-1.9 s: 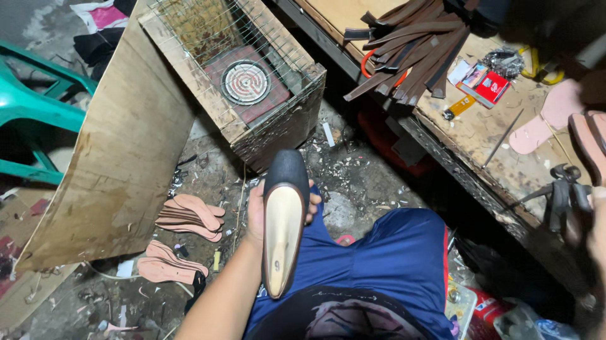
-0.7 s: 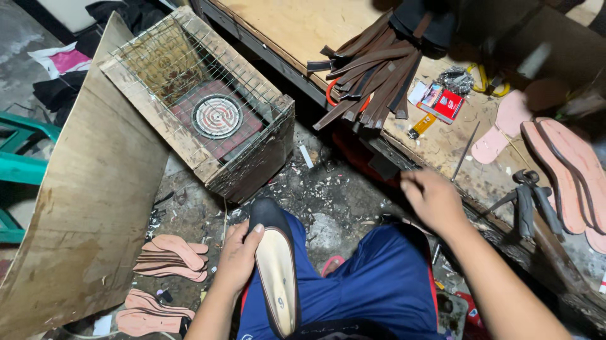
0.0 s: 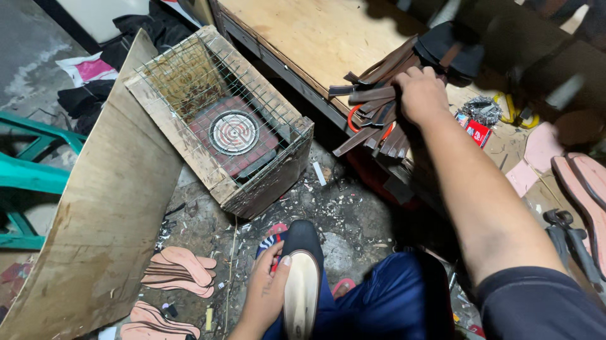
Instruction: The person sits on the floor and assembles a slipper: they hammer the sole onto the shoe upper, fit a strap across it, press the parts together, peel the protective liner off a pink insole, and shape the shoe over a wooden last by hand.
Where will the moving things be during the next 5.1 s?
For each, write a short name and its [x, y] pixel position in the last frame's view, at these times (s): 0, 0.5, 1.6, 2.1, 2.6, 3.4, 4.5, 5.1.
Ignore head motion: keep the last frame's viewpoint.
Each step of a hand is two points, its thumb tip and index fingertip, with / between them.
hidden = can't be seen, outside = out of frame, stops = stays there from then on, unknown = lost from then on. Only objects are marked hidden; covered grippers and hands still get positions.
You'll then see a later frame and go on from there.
black shoe on a wooden last: [302, 279] [304, 295] [307, 304] [307, 304] [307, 304] [307, 304] [327, 329] outside
black strap with brown edges: hidden [484, 93] [415, 125] [325, 209] [315, 219] [311, 279] [317, 329] outside
black strap with brown edges: hidden hidden [440, 102] [461, 92] hidden hidden hidden hidden
left hand: [285, 261]/[283, 245] [291, 269]/[281, 250] [413, 130]/[421, 108] [324, 194]/[328, 191] [282, 228]/[287, 225] [279, 262]/[283, 263] [280, 332]/[294, 329] outside
right hand: [407, 91]/[397, 80] [460, 104]/[466, 99] [422, 138]/[468, 111] [492, 68]/[482, 80] [335, 254]/[326, 234] [330, 289]/[334, 299] outside/[335, 338] outside

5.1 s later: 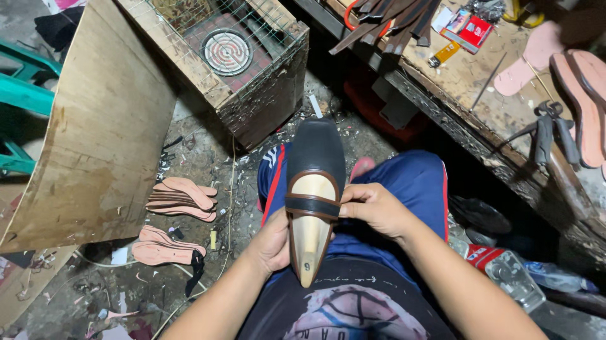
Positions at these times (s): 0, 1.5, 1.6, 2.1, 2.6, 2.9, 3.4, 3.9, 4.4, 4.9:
black shoe on a wooden last: [313, 198] [345, 162] [344, 162] [342, 160] [342, 156] [348, 161] [348, 166] [343, 164] [341, 161] [356, 155]
black strap with brown edges: [312, 206] [343, 147] [343, 147] [343, 148] [345, 147] [345, 148] [345, 153] [342, 155] stops
left hand: [303, 200]/[327, 204] [349, 183]/[341, 143] [348, 182]/[340, 143] [348, 178]/[339, 146] [348, 175]/[339, 150] [350, 177]/[345, 159] [339, 175]/[334, 169] [342, 181]/[331, 163] [341, 168]/[337, 151] [335, 159]/[332, 146]
right hand: [340, 211]/[335, 209] [357, 150]/[352, 145] [357, 150]/[352, 145] [359, 153]/[350, 147] [358, 168]/[343, 156] [359, 164]/[353, 153] [361, 166]/[355, 159] [350, 171]/[351, 163] [346, 165]/[349, 158] [520, 138]/[541, 125]

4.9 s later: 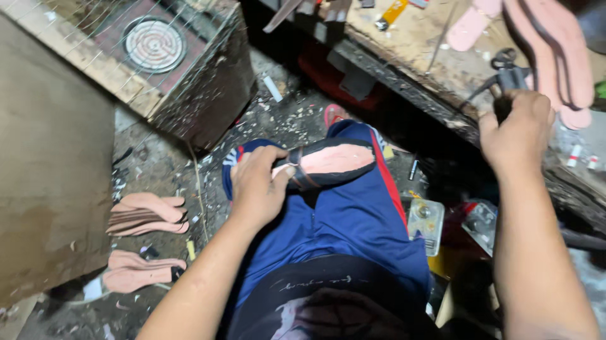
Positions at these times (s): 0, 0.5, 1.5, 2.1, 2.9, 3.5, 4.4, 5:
black shoe on a wooden last: [312, 165] [324, 166] [315, 161] [315, 153] [308, 153] [328, 149] [269, 131] [224, 141]
black strap with brown edges: [297, 168] [308, 169] [301, 167] [306, 156] [304, 151] [295, 156] [278, 164] [240, 174]
pincers with grey handles: [509, 79] [522, 78] [456, 39] [456, 39] [456, 39] [456, 39] [456, 39] outside
hammer with wooden handle: [497, 106] [497, 106] [528, 101] [391, 166] [365, 161] [434, 169] [556, 73] [556, 74]
left hand: [291, 172]/[285, 158] [298, 171]/[297, 158] [302, 192]/[290, 146] [309, 179]/[296, 137] [312, 174]/[283, 129] [324, 177]/[314, 124] [276, 138]/[253, 94] [198, 107]/[205, 81]
right hand: [479, 114]/[499, 97] [534, 104]/[541, 86] [505, 122]/[534, 114] [402, 191]/[407, 166] [362, 185]/[365, 146] [422, 190]/[416, 184] [500, 88]/[525, 73] [512, 11]/[505, 19]

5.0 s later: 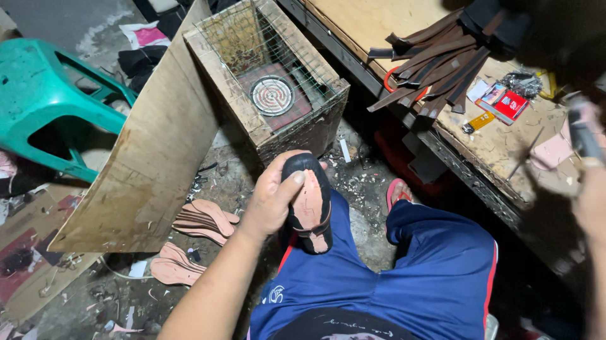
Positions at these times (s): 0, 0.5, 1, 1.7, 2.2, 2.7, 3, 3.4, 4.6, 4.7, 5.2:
black shoe on a wooden last: [308, 201] [335, 206] [336, 219] [343, 195] [309, 190] [332, 250] [362, 255] [334, 192] [378, 233] [379, 235] [393, 239]
black strap with brown edges: [311, 229] hidden hidden hidden [311, 217] [334, 241] [372, 240] [332, 187] [379, 234] [378, 235] [391, 238]
pincers with grey handles: [585, 137] [357, 260] [362, 280] [368, 239] [530, 177] [543, 180] stops
hammer with wooden handle: [602, 242] [592, 246] [592, 246] [592, 246] [592, 246] [592, 246] [592, 246] [592, 246] outside outside [503, 267]
left hand: [301, 174]/[309, 157] [339, 207]/[342, 175] [331, 228]/[345, 195] [347, 187]/[340, 172] [307, 173]/[305, 160] [336, 212]/[363, 218] [358, 230]/[382, 247] [301, 166]/[343, 168] [346, 240]/[344, 217] [361, 240]/[361, 216] [373, 243]/[373, 222]
right hand: [580, 167]/[574, 170] [366, 275]/[343, 252] [362, 280]/[338, 276] [361, 253]/[343, 239] [519, 190]/[553, 168] [434, 207]/[432, 185] [407, 197]/[397, 198] [372, 242]/[360, 238] [570, 262]/outside [584, 264]/outside [456, 284]/[462, 272]

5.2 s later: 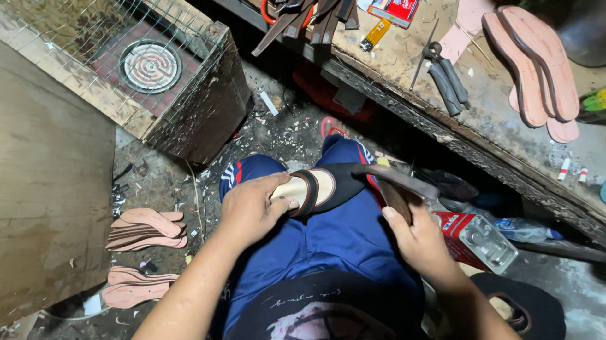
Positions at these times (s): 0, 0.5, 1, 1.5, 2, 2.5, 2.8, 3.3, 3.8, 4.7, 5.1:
black shoe on a wooden last: [311, 191] [310, 198] [306, 198] [307, 195] [306, 190] [305, 194] [308, 194] [310, 188] [321, 211] [307, 187] [302, 175]
black strap with brown edges: [309, 191] [309, 196] [305, 197] [305, 194] [305, 190] [304, 193] [306, 194] [307, 188] [318, 212] [304, 187] [301, 172]
hammer with wooden handle: [396, 200] [359, 181] [369, 200] [372, 203] [373, 203] [377, 193] [396, 197] [386, 202] [384, 193] [411, 203] [377, 200]
left hand: [291, 203]/[286, 180] [290, 222]/[291, 191] [287, 205]/[284, 184] [288, 200]/[281, 189] [290, 198]/[287, 176] [289, 201]/[284, 181] [293, 200]/[286, 184] [293, 190]/[284, 174] [292, 236]/[302, 196] [296, 173]/[280, 163] [296, 153]/[284, 154]
right hand: [384, 211]/[388, 196] [358, 202]/[372, 184] [359, 213]/[374, 197] [362, 219]/[373, 205] [366, 214]/[383, 194] [374, 200]/[387, 185] [384, 211]/[394, 191] [374, 213]/[388, 199] [389, 225]/[392, 191] [406, 219]/[423, 187] [373, 213]/[381, 190]

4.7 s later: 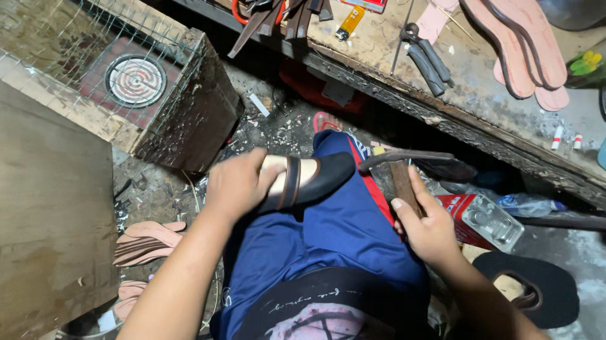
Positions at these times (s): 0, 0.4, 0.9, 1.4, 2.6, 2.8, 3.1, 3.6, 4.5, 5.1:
black shoe on a wooden last: [294, 181] [289, 169] [301, 177] [292, 173] hidden hidden hidden hidden hidden hidden
black strap with brown edges: [291, 181] [287, 166] [296, 174] [286, 180] hidden hidden hidden hidden hidden hidden
hammer with wooden handle: [404, 187] [369, 187] [488, 114] [505, 97] stops
left hand: [280, 168]/[265, 160] [279, 148]/[269, 151] [296, 191]/[281, 150] [295, 211]/[272, 152] [250, 164]/[236, 141] [252, 161]/[239, 140] unknown
right hand: [397, 203]/[411, 168] [361, 200]/[368, 176] [484, 143]/[498, 115] [469, 146]/[476, 131] unknown

